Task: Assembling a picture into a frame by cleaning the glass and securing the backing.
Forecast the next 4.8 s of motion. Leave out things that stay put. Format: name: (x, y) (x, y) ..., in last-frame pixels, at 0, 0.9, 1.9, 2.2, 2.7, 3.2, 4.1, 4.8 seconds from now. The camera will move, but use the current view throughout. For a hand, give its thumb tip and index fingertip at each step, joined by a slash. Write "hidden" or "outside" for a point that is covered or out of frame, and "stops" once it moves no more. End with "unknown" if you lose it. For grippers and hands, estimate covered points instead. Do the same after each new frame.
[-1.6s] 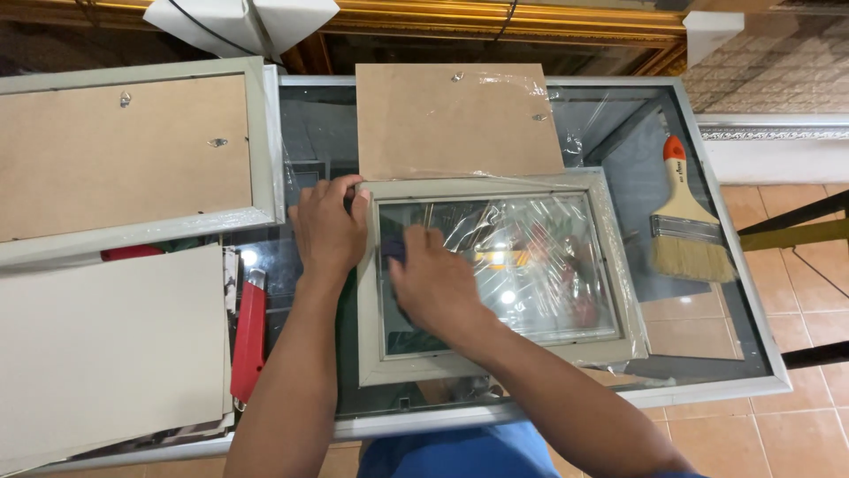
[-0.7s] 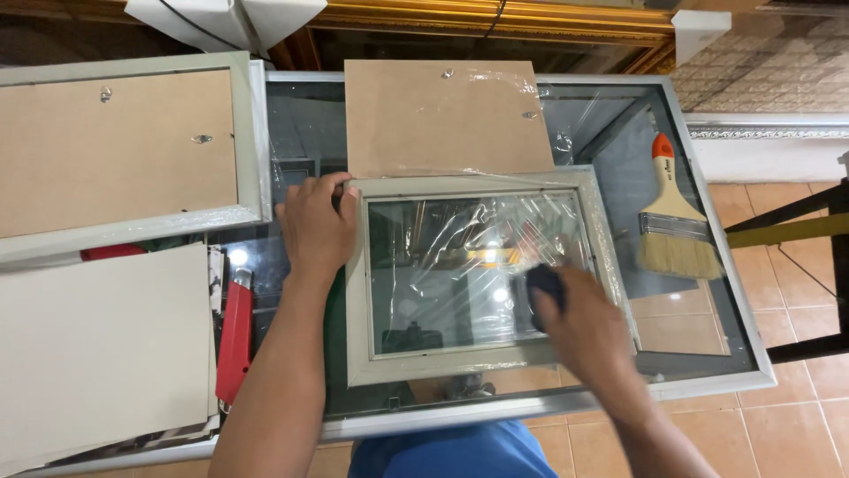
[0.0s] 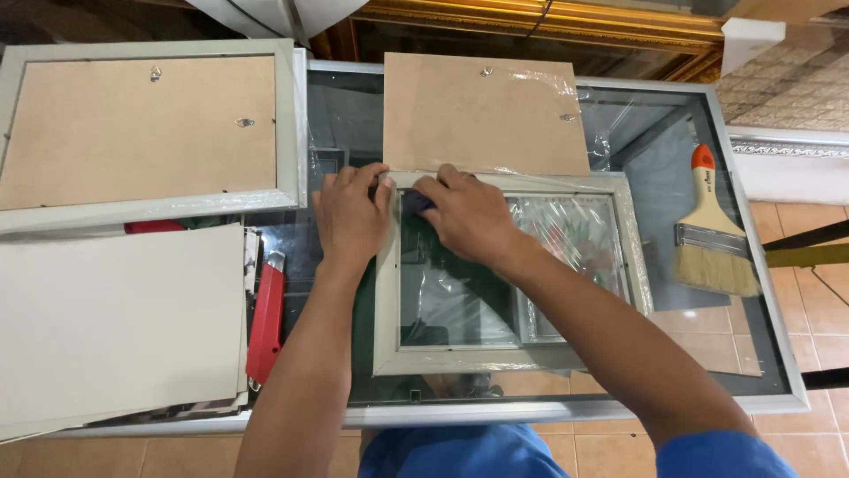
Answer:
dark blue cloth: (417, 203) (457, 309) (477, 253) (505, 249) (525, 196) (546, 263) (600, 230) (483, 264)
right hand: (428, 212)/(423, 189) (475, 325)/(454, 296) (490, 266)/(480, 241) (515, 262)/(500, 231) (533, 203)/(526, 181) (556, 275)/(543, 249) (599, 242)/(601, 216) (483, 277)/(491, 258)

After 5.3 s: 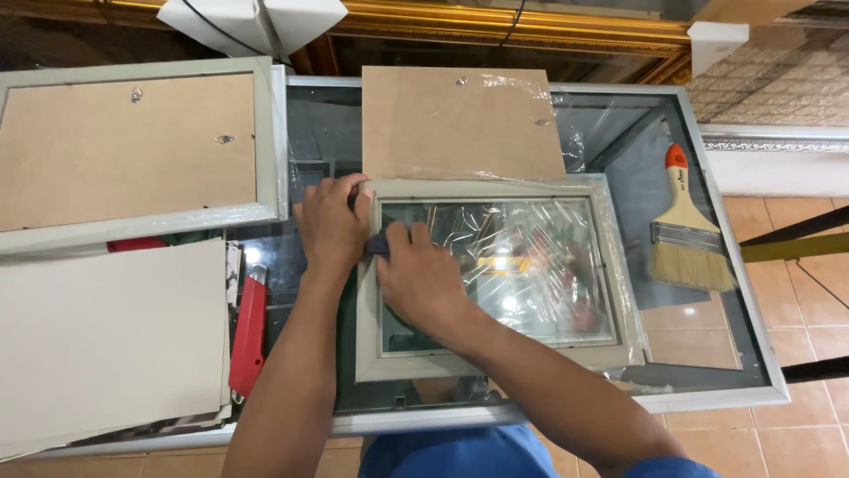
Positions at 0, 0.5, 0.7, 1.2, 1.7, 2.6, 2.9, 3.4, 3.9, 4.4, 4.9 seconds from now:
dark blue cloth: (378, 246) (499, 221) (372, 214) (399, 297) (439, 334) (562, 266) (599, 251) (629, 132) (638, 141) stops
wide paintbrush with orange tip: (685, 223) (685, 223) (685, 223) (685, 223) (685, 223) (685, 223) (685, 223) (685, 223) (723, 207) (452, 207) (501, 238)
right hand: (381, 263)/(399, 245) (498, 231)/(514, 221) (385, 222)/(385, 201) (415, 304)/(399, 285) (454, 343)/(426, 323) (570, 284)/(552, 251) (602, 264)/(609, 219) (631, 128)/(688, 95) (709, 191)/(720, 211) (434, 206)/(432, 178) (484, 238)/(480, 209)

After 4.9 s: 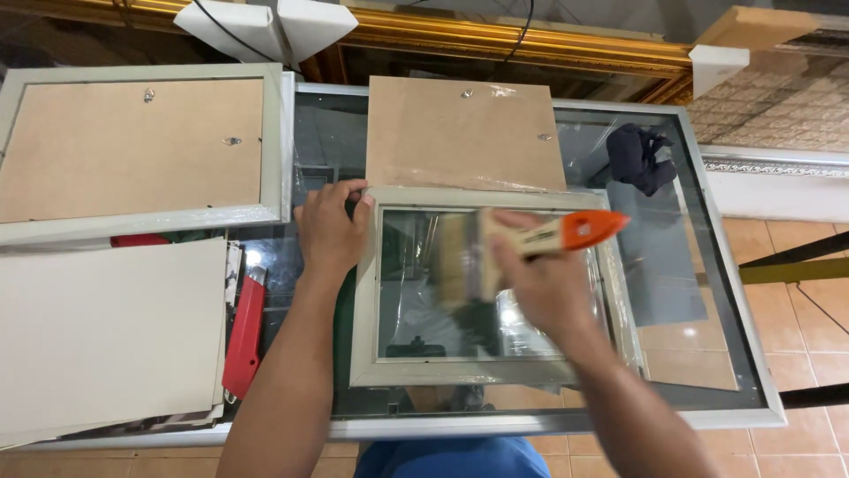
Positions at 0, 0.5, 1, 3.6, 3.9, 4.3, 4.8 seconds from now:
wide paintbrush with orange tip: (511, 248) (700, 271) (625, 170) (770, 252) stops
tulip print sheet: (101, 339) (101, 339) (101, 339) hidden (479, 265) (541, 338) (498, 291)
right hand: (491, 248)/(489, 219) (689, 266)/(682, 247) (600, 187)/(597, 165) (605, 277)/(594, 219) (624, 309)/(620, 294) (685, 343)/(691, 342) (595, 305)/(617, 266)

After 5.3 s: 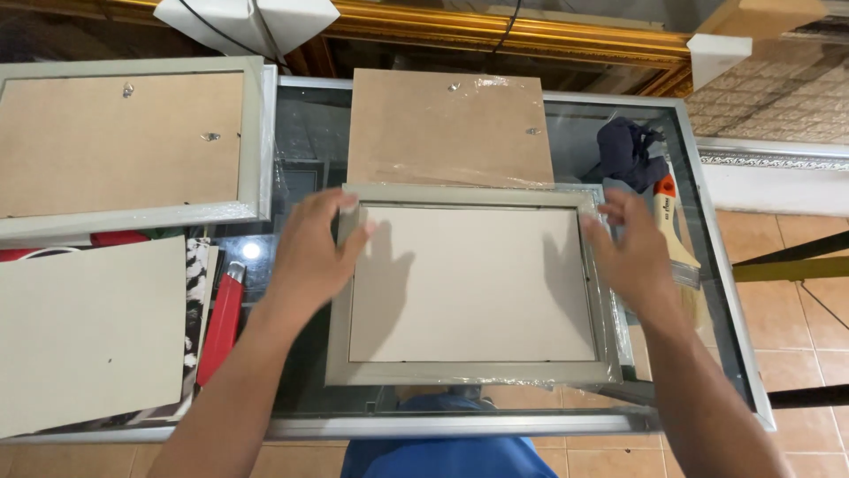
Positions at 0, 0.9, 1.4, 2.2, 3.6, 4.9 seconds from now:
brown backing board: (450, 127) (450, 127) (450, 127) (444, 127) (466, 280) (471, 278)
clear plastic film: (478, 133) (490, 114) (474, 283) (466, 284) hidden hidden
left hand: (368, 227)/(355, 205) (409, 105)/(411, 95) (397, 361)/(399, 346) (484, 389)/(483, 341) (480, 385)/(470, 367) (575, 300)/(595, 274)
right hand: (582, 222)/(600, 202) (597, 132)/(598, 130) (592, 316)/(571, 314) (459, 114)/(478, 70) (492, 365)/(459, 291) (602, 309)/(597, 286)

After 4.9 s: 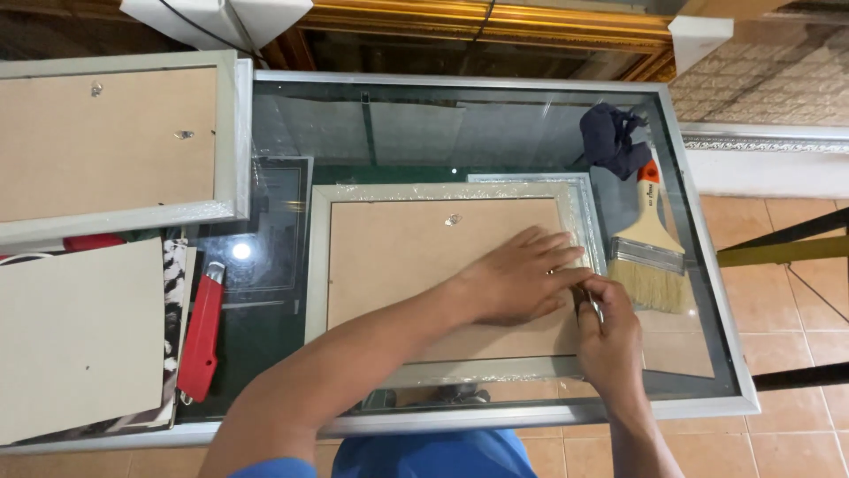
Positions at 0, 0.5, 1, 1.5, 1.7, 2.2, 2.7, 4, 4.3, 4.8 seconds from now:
left hand: (556, 299)/(577, 272) (563, 285)/(566, 273) (554, 287)/(571, 265) (553, 290)/(563, 260) (557, 298)/(562, 238) (367, 218)/(363, 213) (354, 199)/(355, 202) (306, 283)/(310, 297) (332, 296)/(330, 301) (359, 376)/(365, 366)
right hand: (584, 306)/(579, 284) (573, 292)/(579, 290) (567, 286)/(578, 291) (573, 288)/(576, 292) (570, 285)/(574, 290) (519, 219)/(520, 213) (508, 211)/(520, 212) (565, 277)/(564, 285) (551, 284)/(558, 290) (533, 372)/(526, 363)

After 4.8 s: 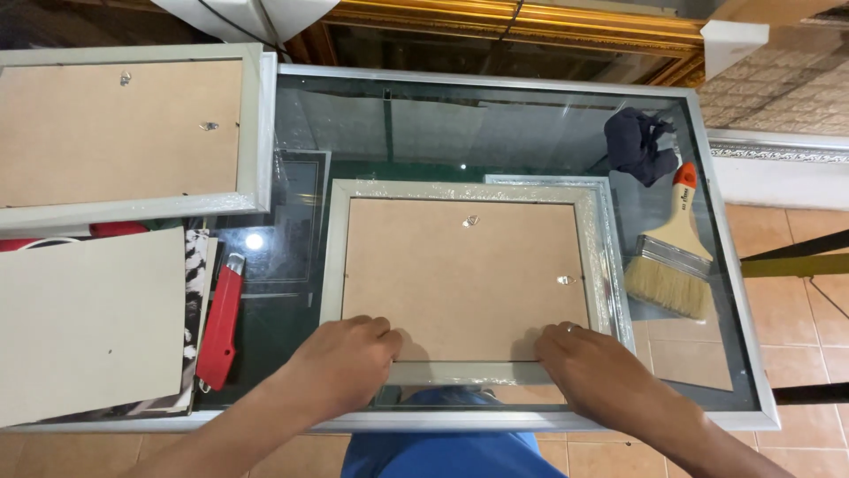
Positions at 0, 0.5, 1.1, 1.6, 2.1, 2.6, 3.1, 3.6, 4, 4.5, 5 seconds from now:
tulip print sheet: hidden hidden (483, 274) (468, 285) (444, 235) (230, 170) (83, 127) (109, 116) (124, 125) stops
white ornate picture frame: (464, 280) (464, 280) (483, 282) (468, 288) (444, 235) (230, 170) (83, 128) (109, 116) (129, 130) stops
wrapped white frame with tulip picture: hidden hidden hidden hidden hidden (566, 272) (566, 272) (566, 272) (566, 272) (569, 270) (548, 248)
left hand: (379, 363)/(385, 353) (370, 310)/(340, 319) (281, 235)/(268, 256) (281, 262)/(276, 291) (402, 381)/(398, 332) (212, 279)/(212, 258) (61, 196)/(63, 191) (76, 181)/(100, 212) (431, 182)/(395, 150) (466, 182)/(431, 144) (464, 179)/(429, 140)
right hand: (555, 369)/(548, 359) (562, 309)/(574, 300) (649, 261)/(687, 266) (620, 285)/(619, 241) (603, 288)/(578, 259) (616, 272)/(587, 213) (628, 271)/(604, 224) outside/(564, 475) (588, 355)/(573, 356) (583, 350)/(577, 357) (590, 331)/(578, 344)

